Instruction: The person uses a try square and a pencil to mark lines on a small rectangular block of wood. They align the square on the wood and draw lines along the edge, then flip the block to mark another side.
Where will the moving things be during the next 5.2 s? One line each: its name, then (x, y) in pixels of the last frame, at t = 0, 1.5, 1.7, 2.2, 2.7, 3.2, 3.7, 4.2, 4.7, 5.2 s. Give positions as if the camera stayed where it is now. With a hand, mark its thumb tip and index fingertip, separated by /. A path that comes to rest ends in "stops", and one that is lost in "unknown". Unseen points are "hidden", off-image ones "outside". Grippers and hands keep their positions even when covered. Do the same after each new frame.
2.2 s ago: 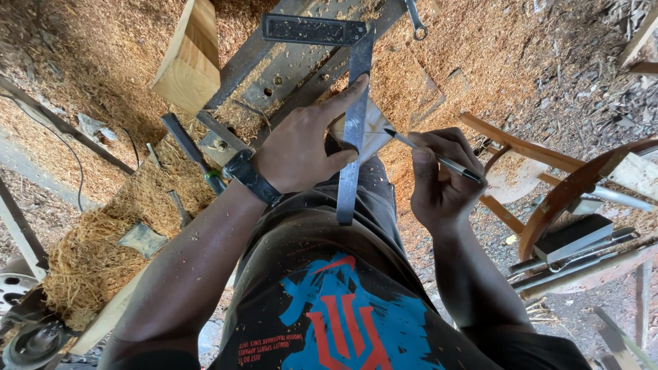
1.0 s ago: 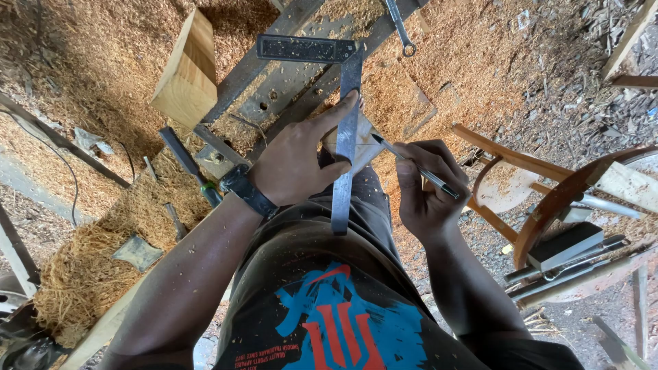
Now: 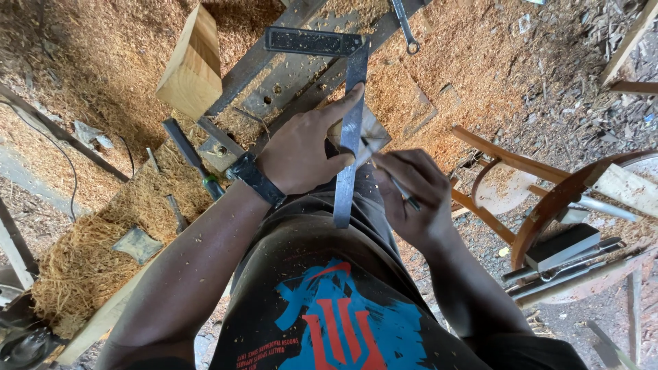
metal try square with black handle: (355, 95) (367, 26) (363, 29) (371, 36) stops
ballpoint pen: (398, 186) hidden hidden outside outside (402, 12) stops
long square wooden block with marked end: (362, 136) (347, 143) (335, 156) (335, 154) (335, 154) (335, 154) (346, 154) (347, 155) (348, 161) (351, 159)
steel combination wrench: (402, 18) (402, 18) (402, 18) (402, 18) (402, 18) (400, 9) (432, 180) (397, 246) (387, 293) (371, 273)
left hand: (351, 158)/(361, 86) (361, 171)/(329, 125) (358, 180)/(309, 129) (247, 116)/(239, 128) (249, 117)/(246, 125) (317, 153)/(311, 144) (340, 158)/(337, 147) stops
right hand: (380, 170)/(372, 159) (406, 80)/(411, 103) (400, 78)/(412, 97) (417, 0)/outside (405, 49)/(403, 14) (434, 21)/(419, 24) (460, 121)/(435, 103) (451, 160)/(422, 143) (439, 179)/(407, 160) (435, 171)/(402, 172)

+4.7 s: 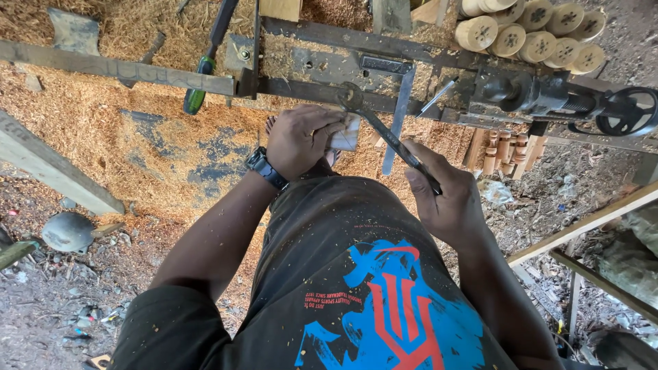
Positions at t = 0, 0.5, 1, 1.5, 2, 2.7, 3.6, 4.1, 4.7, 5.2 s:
steel combination wrench: (389, 137) (370, 137) (384, 133) (385, 135) (378, 136) (421, 144) (409, 134) (418, 129) (390, 133) (394, 134)
left hand: (339, 122)/(344, 115) (338, 125)/(343, 119) (338, 122)/(342, 117) (340, 126)/(343, 119) (336, 122)/(337, 119) (339, 126)/(343, 121) (342, 136)/(350, 135) (335, 122)/(340, 115) (331, 126)/(342, 123) (344, 124)/(348, 121)
right hand: (410, 169)/(403, 140) (403, 172)/(388, 150) (406, 169)/(395, 142) (411, 173)/(398, 144) (406, 175)/(392, 154) (441, 192)/(439, 166) (424, 174)/(421, 147) (435, 175)/(431, 147) (403, 179)/(394, 159) (409, 172)/(401, 149)

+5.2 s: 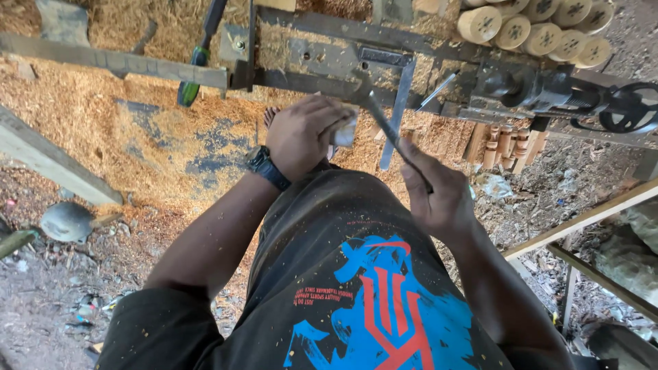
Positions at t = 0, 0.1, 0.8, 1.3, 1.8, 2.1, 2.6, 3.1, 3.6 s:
steel combination wrench: (391, 134) (387, 131) (390, 138) (381, 139) (370, 143) (375, 144) (387, 81) (416, 76) (421, 78)
left hand: (340, 121)/(345, 117) (335, 119)/(341, 117) (334, 121)/(339, 113) (329, 125)/(338, 124) (328, 123)/(334, 122) (329, 121)/(335, 120) (341, 119)/(346, 112) (299, 51)/(305, 62) (291, 56)/(275, 51)
right hand: (406, 172)/(398, 148) (407, 169)/(399, 142) (415, 180)/(407, 154) (401, 177)/(389, 154) (396, 178)/(383, 157) (397, 175)/(384, 155) (400, 110)/(401, 99) (419, 102)/(426, 87) (383, 141)/(392, 105)

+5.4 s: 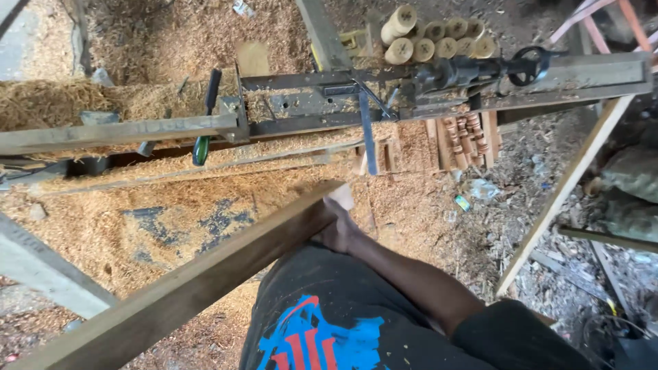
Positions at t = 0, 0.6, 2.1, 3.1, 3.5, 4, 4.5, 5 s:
metal try square with black handle: (366, 118) (366, 118) (366, 118) (366, 118) (370, 114) (315, 100) (306, 109) (309, 110)
ballpoint pen: (392, 101) (392, 101) (392, 101) (390, 116) (381, 134) (365, 117) (355, 123) (360, 123)
long square wooden block with marked end: (195, 286) (248, 185) (325, 127) (327, 118) (319, 122) (322, 118) stops
steel combination wrench: (375, 100) (375, 100) (397, 96) stops
right hand: (324, 195)/(308, 207) (370, 205)/(372, 202) (398, 123)/(402, 125) (384, 131)/(385, 140) (369, 151)/(372, 157) (350, 142)/(354, 151) (340, 147)/(342, 156) (347, 153)/(345, 157)

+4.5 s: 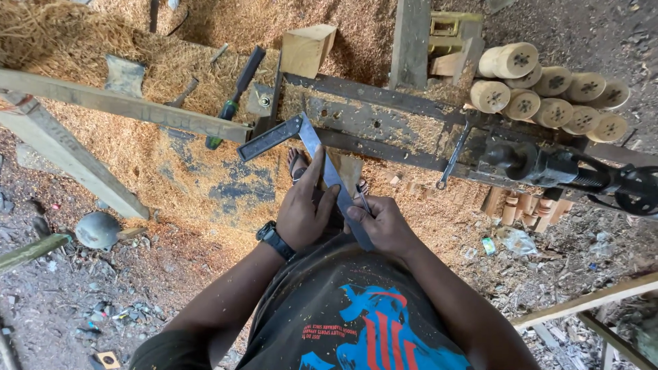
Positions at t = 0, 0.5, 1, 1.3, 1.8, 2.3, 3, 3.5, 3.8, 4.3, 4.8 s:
ballpoint pen: (366, 203) (374, 200) (379, 197) (379, 197) (383, 192) (382, 193) (384, 190) (408, 171) (368, 174) (358, 170) (350, 169)
right hand: (345, 208)/(343, 218) (351, 217)/(348, 218) (352, 217)/(347, 217) (353, 217)/(347, 218) (360, 210)/(354, 199) (358, 211)/(352, 198) (363, 207)/(359, 197) (395, 181)/(382, 175) (357, 185)/(349, 172) (351, 181)/(342, 166) (344, 177)/(336, 163)

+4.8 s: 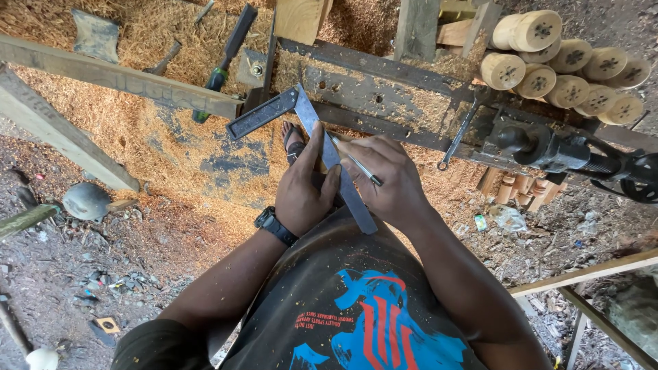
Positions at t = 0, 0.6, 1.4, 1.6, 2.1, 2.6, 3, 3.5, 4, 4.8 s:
metal try square with black handle: (320, 138) (321, 137) (304, 131) (310, 115) (352, 126) (359, 132) (357, 132) (358, 130) stops
ballpoint pen: (357, 162) (363, 173) (405, 208) (397, 216) (332, 198) (319, 193) (321, 191) (320, 192) (319, 192) (328, 194)
left hand: (335, 167)/(318, 124) (335, 168)/(318, 124) (320, 168)/(301, 117) (316, 158)/(308, 100) (332, 144)/(372, 113) (339, 149)/(378, 128) (338, 148)/(380, 127) (337, 147)/(376, 127) stops
right hand: (345, 162)/(336, 145) (348, 173)/(341, 158) (392, 208)/(392, 212) (381, 217)/(381, 211) (303, 191)/(313, 201) (293, 177)/(306, 162) (295, 176)/(306, 160) (295, 175)/(306, 160) (295, 176)/(305, 161) (311, 180)/(316, 169)

